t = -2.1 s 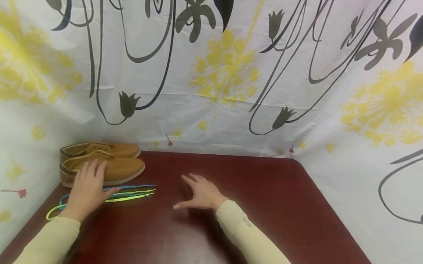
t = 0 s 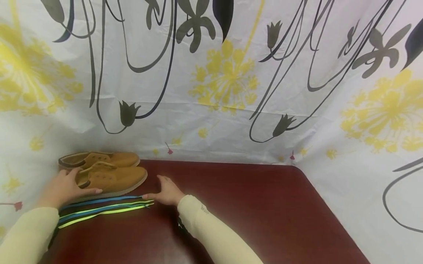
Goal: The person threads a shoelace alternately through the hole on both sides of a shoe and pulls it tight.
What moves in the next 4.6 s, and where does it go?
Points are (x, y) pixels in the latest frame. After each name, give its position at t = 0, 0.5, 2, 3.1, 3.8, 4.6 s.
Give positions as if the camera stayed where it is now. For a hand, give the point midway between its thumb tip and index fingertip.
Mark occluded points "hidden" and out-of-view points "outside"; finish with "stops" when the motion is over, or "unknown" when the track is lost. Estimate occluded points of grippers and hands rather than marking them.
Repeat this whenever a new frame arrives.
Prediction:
tan leather shoe: (104, 180) (117, 183) (150, 187) (178, 197) (191, 209) (195, 224)
left hand: (92, 179) (104, 182) (142, 184) (169, 192) (182, 204) (184, 219)
right hand: (155, 185) (156, 181) (171, 191) (198, 200) (212, 213) (217, 229)

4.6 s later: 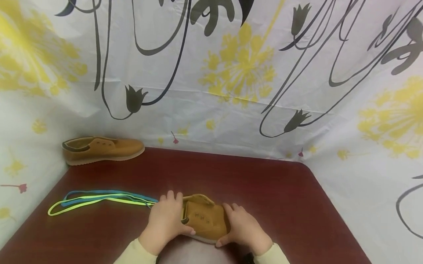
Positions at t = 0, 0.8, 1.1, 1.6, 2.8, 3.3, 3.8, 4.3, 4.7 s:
blue shoelace: (100, 196) (100, 196) (100, 196) (101, 193) (93, 198) (99, 216) (108, 227) (108, 242) (110, 242)
neon green shoelace: (97, 199) (97, 199) (97, 199) (97, 199) (93, 201) (100, 211) (112, 206) stops
left hand: (190, 214) (158, 200) (161, 204) (164, 202) (157, 177) (181, 198) (200, 223) (210, 240) (213, 239)
right hand: (223, 225) (225, 231) (225, 231) (225, 230) (225, 229) (225, 229) (221, 216) (216, 227) (216, 227)

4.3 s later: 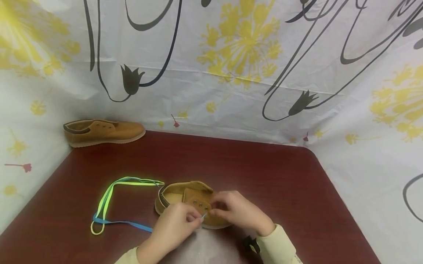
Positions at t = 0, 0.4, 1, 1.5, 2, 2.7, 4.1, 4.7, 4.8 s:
tan leather shoe: (196, 204) (196, 204) (197, 202) (195, 199) (195, 202) (204, 210) (196, 202) (199, 205) (199, 205)
blue shoelace: (106, 222) (108, 222) (109, 223) (109, 223) (109, 225) (109, 225) (119, 224) (134, 222) (138, 223)
neon green shoelace: (109, 191) (111, 191) (111, 191) (111, 191) (111, 191) (111, 191) (113, 191) (117, 195) (118, 196)
left hand: (206, 223) (209, 222) (209, 219) (208, 216) (207, 219) (208, 208) (207, 212) stops
right hand: (213, 210) (214, 210) (215, 211) (210, 209) (208, 212) (208, 205) (209, 205) (217, 184) (219, 179)

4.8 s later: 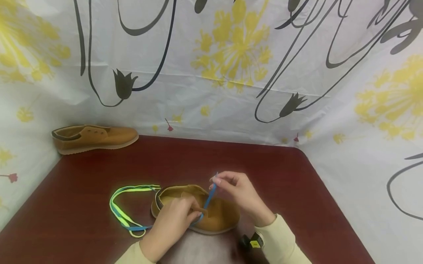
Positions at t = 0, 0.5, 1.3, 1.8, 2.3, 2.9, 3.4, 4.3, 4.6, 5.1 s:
blue shoelace: (135, 229) (196, 222) (203, 210) (195, 222) (198, 220) stops
neon green shoelace: (112, 203) (129, 214) (148, 218) (185, 225) stops
left hand: (203, 214) (203, 214) (203, 215) (198, 198) (212, 190) (211, 189) (211, 189) (212, 191) (211, 187) (213, 192)
right hand: (216, 181) (230, 156) (267, 120) (264, 156) (230, 183) (210, 195) (208, 198) stops

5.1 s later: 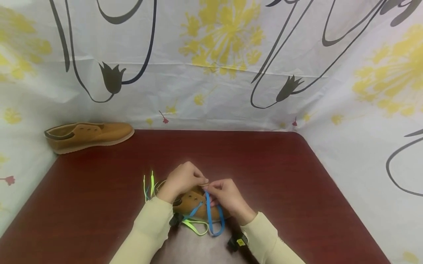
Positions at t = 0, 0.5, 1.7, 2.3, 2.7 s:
left hand: (210, 183) (209, 171) (212, 106) (222, 78) (233, 78)

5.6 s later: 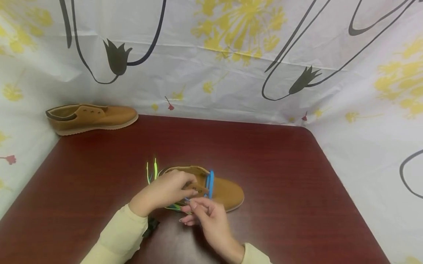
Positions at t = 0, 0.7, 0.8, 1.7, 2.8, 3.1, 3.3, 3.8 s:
blue shoelace: (210, 187) (211, 187) (211, 188) (210, 186) (203, 198) stops
left hand: (198, 193) (199, 193) (199, 194) (200, 191) (200, 173) (196, 167) (189, 161) (169, 146)
right hand: (192, 204) (204, 198) (204, 197) (200, 197) (224, 181) (220, 193) (217, 193) (214, 195)

